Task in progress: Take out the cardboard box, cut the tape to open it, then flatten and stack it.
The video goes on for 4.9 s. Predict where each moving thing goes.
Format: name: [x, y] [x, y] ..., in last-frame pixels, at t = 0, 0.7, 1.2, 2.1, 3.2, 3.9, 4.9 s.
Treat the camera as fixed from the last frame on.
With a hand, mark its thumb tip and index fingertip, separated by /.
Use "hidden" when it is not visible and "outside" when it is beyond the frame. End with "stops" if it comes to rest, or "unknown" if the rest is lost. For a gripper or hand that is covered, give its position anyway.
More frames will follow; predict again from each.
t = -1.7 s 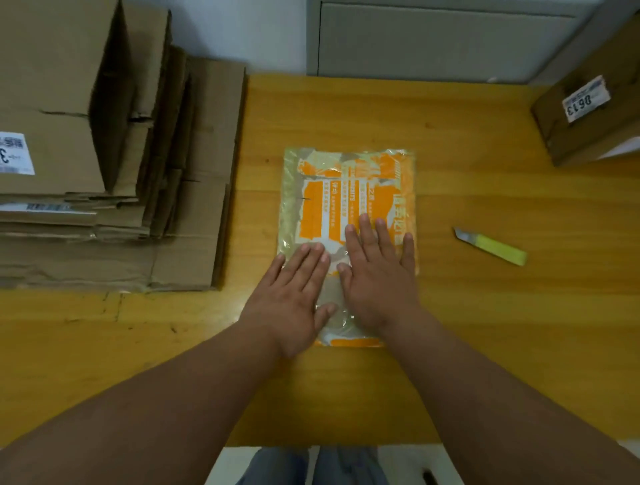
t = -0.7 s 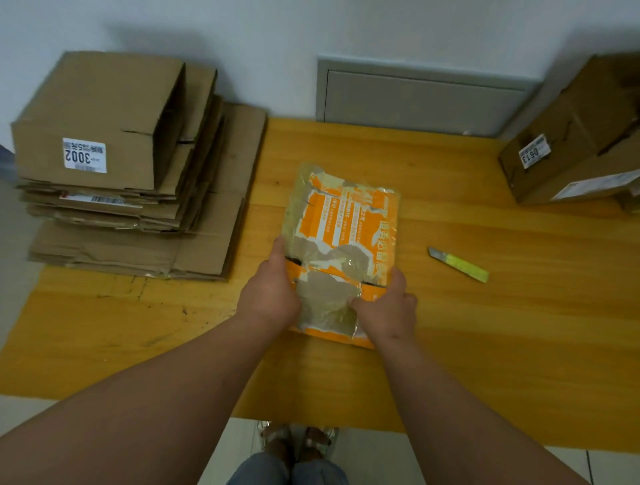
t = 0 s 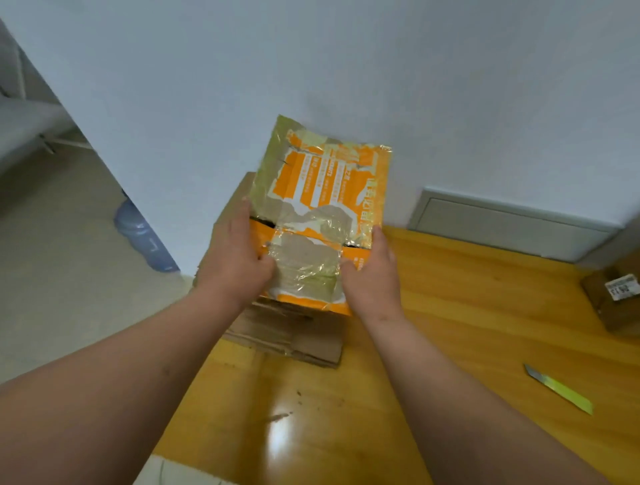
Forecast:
flattened orange and white box: [315, 215] [270, 224] [279, 229] [275, 221] [287, 218] stops
brown cardboard box with white labels: [617, 295] [617, 295] [617, 295] [617, 295] [617, 295] [617, 295] [577, 292]
left hand: [269, 251]/[252, 198] [242, 254]/[250, 231] [269, 252]/[270, 226] [270, 235]/[272, 207] outside outside outside
right hand: [346, 256]/[376, 223] [271, 252]/[284, 230] [267, 257]/[293, 231] [269, 244]/[288, 217] outside outside outside

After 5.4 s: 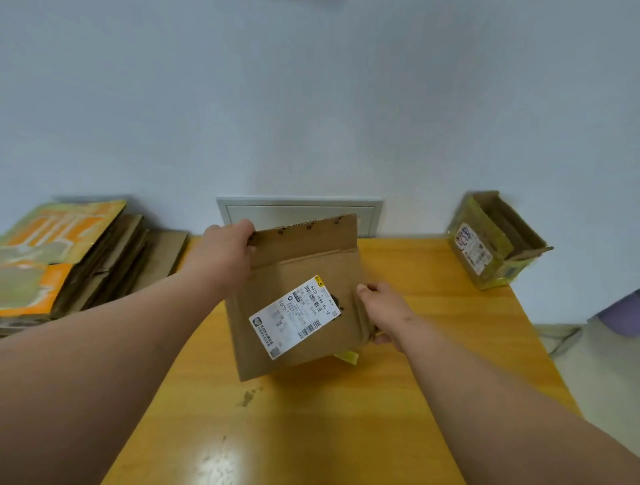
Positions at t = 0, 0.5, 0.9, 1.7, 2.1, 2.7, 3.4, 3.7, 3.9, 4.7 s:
brown cardboard box with white labels: [298, 300] [237, 298] [232, 300] [236, 287] [216, 260] [220, 261] [237, 270] [238, 273] [240, 273] [250, 281]
yellow utility knife: [347, 357] [347, 357] [324, 347] [310, 271] [293, 248] [299, 244] [321, 248] [329, 249] [327, 246] [321, 248]
left hand: [247, 241]/[248, 242] [261, 357]/[247, 295] [259, 336]/[240, 280] [244, 260]/[225, 242] [251, 273]/[233, 209] [243, 282]/[244, 212] [267, 295]/[271, 222] [273, 297]/[277, 224] [276, 294]/[280, 221] [300, 263]/[266, 206]
right hand: [358, 284]/[365, 284] [306, 318]/[310, 313] [323, 354]/[328, 336] [311, 267]/[305, 271] [291, 245]/[286, 251] [298, 242]/[292, 247] [322, 250]/[314, 242] [321, 252]/[317, 246] [320, 249]/[315, 243] [305, 247]/[322, 236]

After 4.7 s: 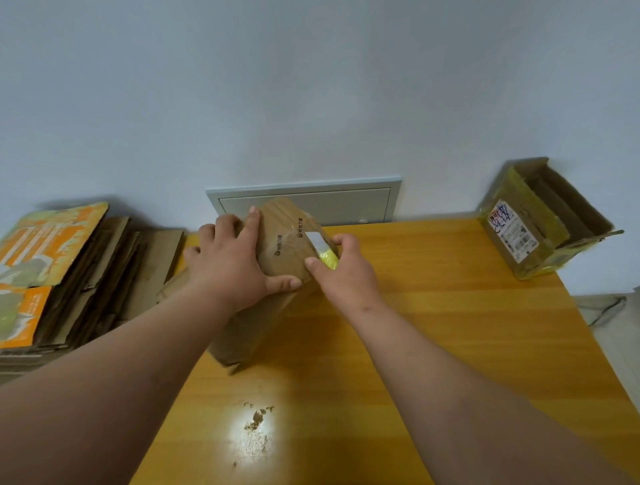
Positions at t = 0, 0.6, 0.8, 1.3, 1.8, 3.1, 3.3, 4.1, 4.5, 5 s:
brown cardboard box with white labels: [255, 280] [275, 313] [283, 300] [294, 331] [303, 350] [289, 356] [289, 356] [294, 362] [293, 365] [290, 364]
yellow utility knife: [327, 256] [330, 250] [337, 229] [331, 240] [315, 251] [288, 260] [286, 260] [286, 299] [297, 329] [313, 366]
left hand: [302, 279]/[256, 207] [273, 287]/[251, 217] [273, 253]/[247, 204] [278, 266]/[265, 232] [294, 325]/[260, 247] [290, 324]/[260, 250] [291, 323]/[261, 251] [286, 341]/[251, 257] [284, 346]/[247, 261] [282, 347]/[245, 263]
right hand: [307, 255]/[327, 240] [305, 259]/[317, 241] [309, 243]/[320, 225] [310, 261]/[316, 236] [318, 254]/[309, 235] [290, 263]/[283, 252] [290, 263]/[280, 248] [291, 306]/[283, 294] [302, 331]/[289, 317] [322, 373]/[310, 363]

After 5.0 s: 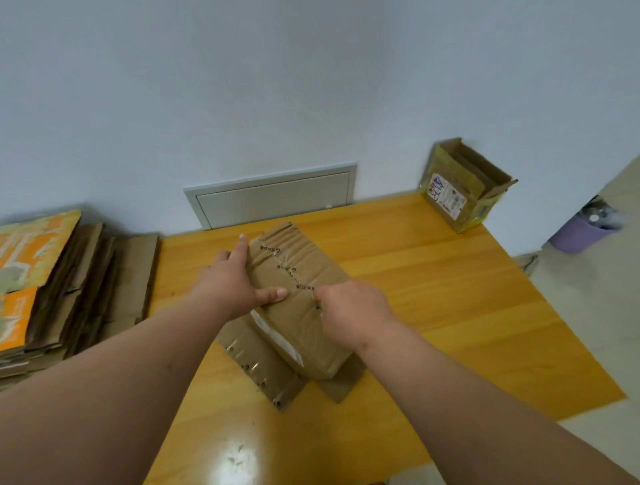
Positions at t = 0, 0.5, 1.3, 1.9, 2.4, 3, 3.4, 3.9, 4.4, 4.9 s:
brown cardboard box with white labels: [295, 310] [299, 310] [315, 310] [323, 306] [321, 271] [334, 260] [335, 259] [333, 258] stops
yellow utility knife: [318, 298] [341, 318] [371, 326] [400, 336] [420, 314] [405, 258] [398, 256] [404, 256] [397, 251] [398, 277]
left hand: [288, 293]/[242, 233] [290, 287]/[252, 224] [319, 338]/[333, 265] [330, 332]/[336, 259] [355, 295]/[326, 234] [372, 292]/[369, 217] [373, 287]/[367, 219] [369, 289]/[366, 221] stops
right hand: [327, 300]/[315, 299] [348, 317]/[327, 304] [381, 330]/[358, 311] [406, 339]/[383, 317] [420, 313]/[416, 296] [404, 260]/[403, 246] [396, 256]/[395, 245] [402, 258]/[402, 249] [392, 252]/[391, 241] [395, 278]/[392, 270]

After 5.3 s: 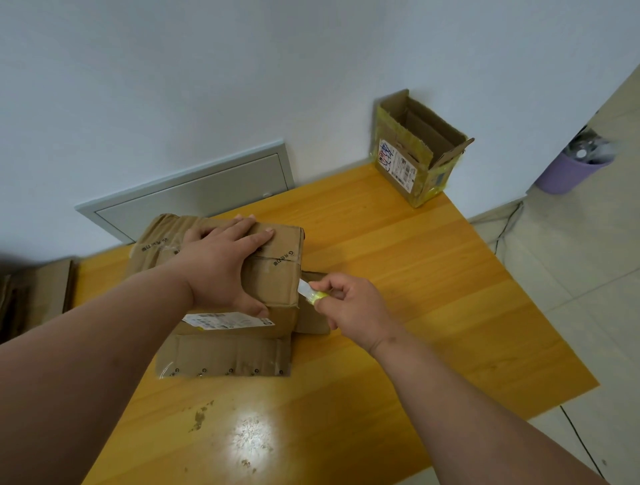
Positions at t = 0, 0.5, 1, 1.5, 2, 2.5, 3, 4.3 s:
brown cardboard box with white labels: [225, 280] [226, 279] [216, 277] [205, 284] [206, 287] [205, 283] [214, 282] [217, 281]
yellow utility knife: [317, 297] [322, 299] [335, 260] [259, 251] [231, 254] [235, 252] [240, 252] [255, 248]
left hand: [272, 314]/[273, 224] [273, 310]/[277, 230] [263, 298]/[243, 238] [229, 297]/[215, 244] [234, 296]/[224, 252] [233, 294]/[212, 250] [224, 297]/[210, 252] [232, 298]/[221, 248]
right hand: [317, 299]/[308, 290] [321, 303]/[314, 292] [335, 260]/[332, 254] [287, 243]/[264, 236] [272, 244]/[253, 241] [261, 246]/[246, 247] [263, 251]/[252, 251] [286, 245]/[272, 249]

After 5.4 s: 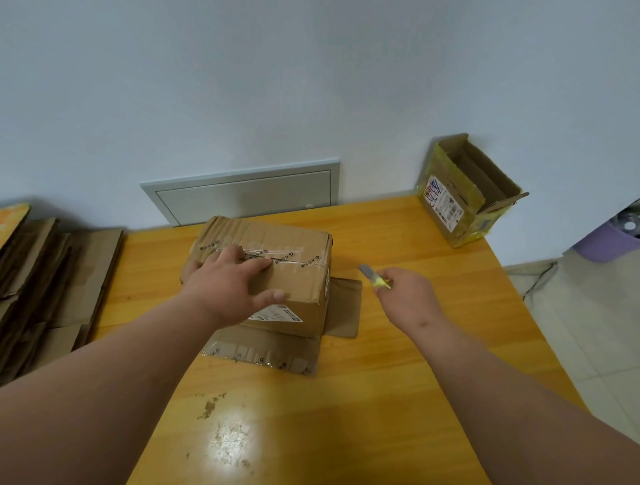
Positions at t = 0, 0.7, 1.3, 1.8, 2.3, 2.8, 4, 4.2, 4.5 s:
brown cardboard box with white labels: [265, 283] [265, 279] [263, 278] [266, 270] [249, 272] [239, 281] [225, 299] [223, 307] [214, 306]
yellow utility knife: [379, 282] [358, 365] stops
left hand: [286, 285]/[269, 253] [275, 282]/[266, 253] [280, 285]/[264, 247] [274, 295]/[254, 251] [196, 296]/[191, 281] [225, 287]/[206, 263] [222, 291]/[223, 260] [182, 296]/[163, 242] [185, 319]/[149, 268]
right hand: [380, 284]/[375, 270] [298, 259]/[308, 227] [295, 240]/[305, 231] [310, 194]/[315, 219] [330, 201]/[322, 229] [322, 224]/[308, 243] [288, 292]/[288, 250] [297, 285]/[287, 244] [256, 271]/[279, 236]

